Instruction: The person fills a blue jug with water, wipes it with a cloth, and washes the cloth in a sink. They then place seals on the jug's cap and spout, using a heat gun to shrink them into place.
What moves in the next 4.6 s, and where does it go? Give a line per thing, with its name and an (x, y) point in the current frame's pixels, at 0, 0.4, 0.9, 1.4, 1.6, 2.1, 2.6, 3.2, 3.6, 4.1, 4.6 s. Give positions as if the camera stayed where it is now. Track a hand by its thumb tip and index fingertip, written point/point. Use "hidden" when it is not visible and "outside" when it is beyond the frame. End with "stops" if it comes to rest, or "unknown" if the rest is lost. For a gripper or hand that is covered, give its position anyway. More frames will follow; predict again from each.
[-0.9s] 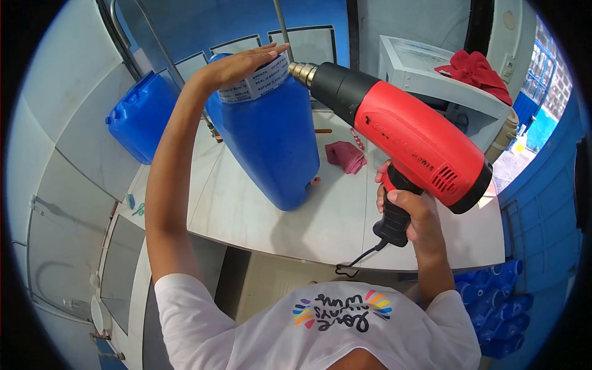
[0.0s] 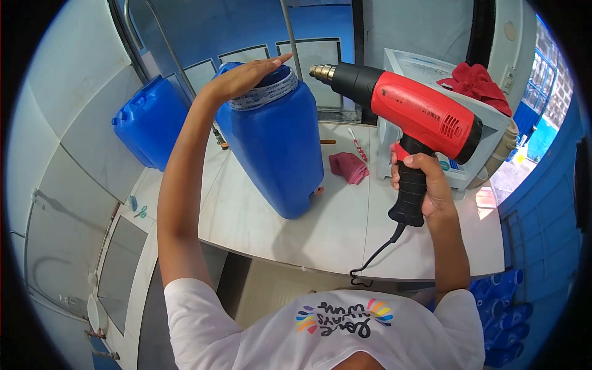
red and black heat gun: (413, 113) (404, 66) (327, 11) (267, 6) (302, 2) (248, 5) (226, 3) (280, 0) (387, 174) (397, 183) (415, 111)
left hand: (282, 59)/(290, 56) (235, 41)/(229, 40) (216, 97)/(221, 88) unknown
right hand: (411, 159)/(396, 147) (417, 107)/(398, 106) (341, 42)/(345, 54) (286, 37)/(302, 47) (331, 42)/(339, 52) (265, 33)/(288, 37) (252, 30)/(288, 29) (337, 65)/(370, 77) (373, 241)/(376, 217) (371, 235)/(376, 210) (418, 141)/(401, 140)

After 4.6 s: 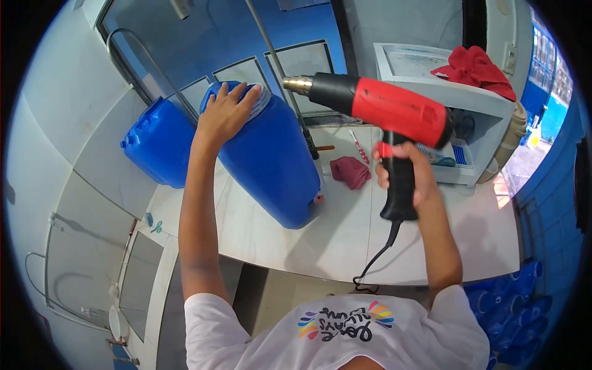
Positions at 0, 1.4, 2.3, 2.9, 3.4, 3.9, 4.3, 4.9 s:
red and black heat gun: (393, 113) (208, 235) (212, 229) (343, 229) (388, 104) (360, 50) (288, 13) (252, 16)
left hand: (257, 97)/(248, 87) (131, 166)/(149, 148) (138, 139)/(159, 120) (194, 107)/(209, 94) (225, 90)/(216, 82) (190, 84)/(187, 78) unknown
right hand: (399, 148)/(382, 148) (208, 254)/(212, 245) (212, 248)/(216, 240) (316, 258)/(324, 238) (397, 136)/(380, 140) (377, 77)/(360, 83) (311, 35)/(313, 44) (277, 33)/(285, 40)

